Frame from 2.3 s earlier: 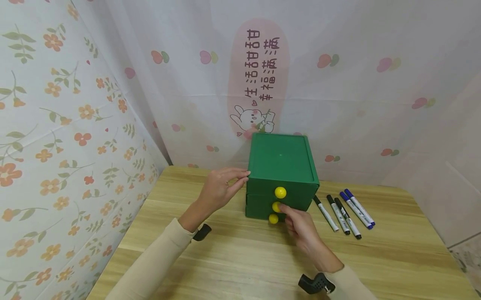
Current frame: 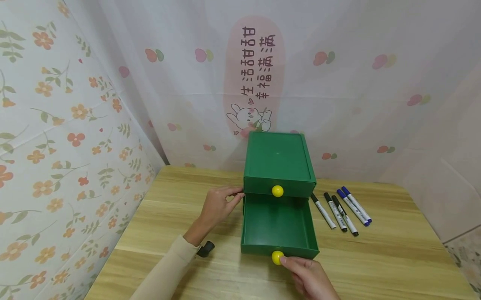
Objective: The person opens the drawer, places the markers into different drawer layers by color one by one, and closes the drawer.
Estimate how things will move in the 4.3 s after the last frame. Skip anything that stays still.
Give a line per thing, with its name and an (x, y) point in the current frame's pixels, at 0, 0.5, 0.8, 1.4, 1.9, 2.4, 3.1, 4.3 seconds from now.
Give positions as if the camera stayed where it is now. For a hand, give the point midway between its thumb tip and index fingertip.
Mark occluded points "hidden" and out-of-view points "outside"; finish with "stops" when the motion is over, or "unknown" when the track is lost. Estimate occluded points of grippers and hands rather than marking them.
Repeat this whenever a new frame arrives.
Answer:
right hand: (282, 262) (282, 275) (295, 268) (312, 215) (308, 218) (308, 221) (326, 209) (325, 214)

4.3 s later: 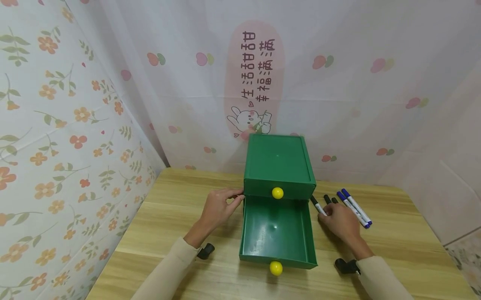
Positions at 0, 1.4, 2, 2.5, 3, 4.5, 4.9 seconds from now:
white marker with black cap: (322, 212) (339, 174) (326, 172) (298, 193) (280, 219) (264, 243) (266, 244)
right hand: (325, 216) (344, 178) (333, 177) (304, 196) (285, 222) (271, 248) (277, 236)

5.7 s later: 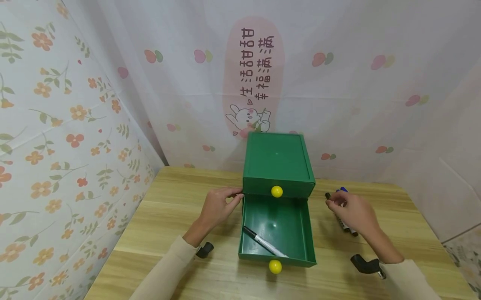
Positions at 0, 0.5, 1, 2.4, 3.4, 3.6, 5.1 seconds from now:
white marker with black cap and black end: (337, 212) (337, 212) (336, 212) (333, 208) (334, 216) (330, 215) (282, 217)
right hand: (332, 203) (342, 207) (339, 214) (338, 211) (341, 220) (336, 220) (283, 220)

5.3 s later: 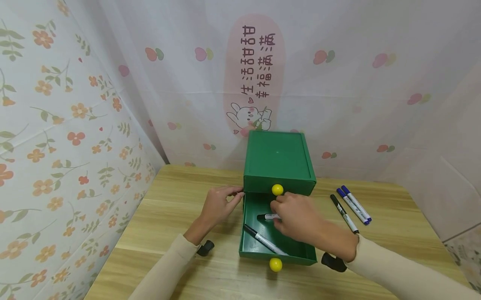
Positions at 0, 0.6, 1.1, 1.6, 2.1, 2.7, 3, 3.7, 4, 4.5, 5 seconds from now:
white marker with black cap and black end: (279, 217) (271, 226) (270, 230) (268, 233) stops
right hand: (280, 219) (275, 227) (275, 232) (272, 234) (270, 234) (281, 226) (302, 217) (338, 199) (344, 205) (346, 214) (345, 212)

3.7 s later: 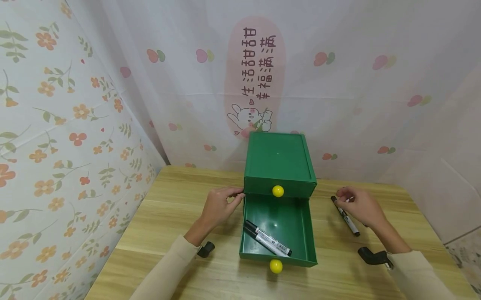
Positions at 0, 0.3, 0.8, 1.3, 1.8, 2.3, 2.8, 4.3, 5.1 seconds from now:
black-capped marker with black-patterned label: (345, 216) (345, 216) (345, 215) (343, 213) (342, 210) (341, 209) (338, 209) (297, 212) (279, 217)
right hand: (339, 200) (345, 207) (346, 216) (345, 214) (342, 210) (340, 209) (339, 210) (300, 215) (281, 220)

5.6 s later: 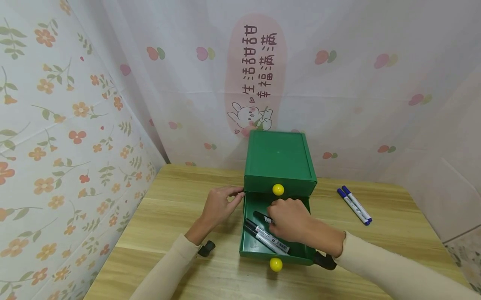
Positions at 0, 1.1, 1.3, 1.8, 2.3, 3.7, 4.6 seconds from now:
right hand: (276, 224) (270, 226) (270, 226) (277, 221) (299, 224) (284, 273) (282, 267)

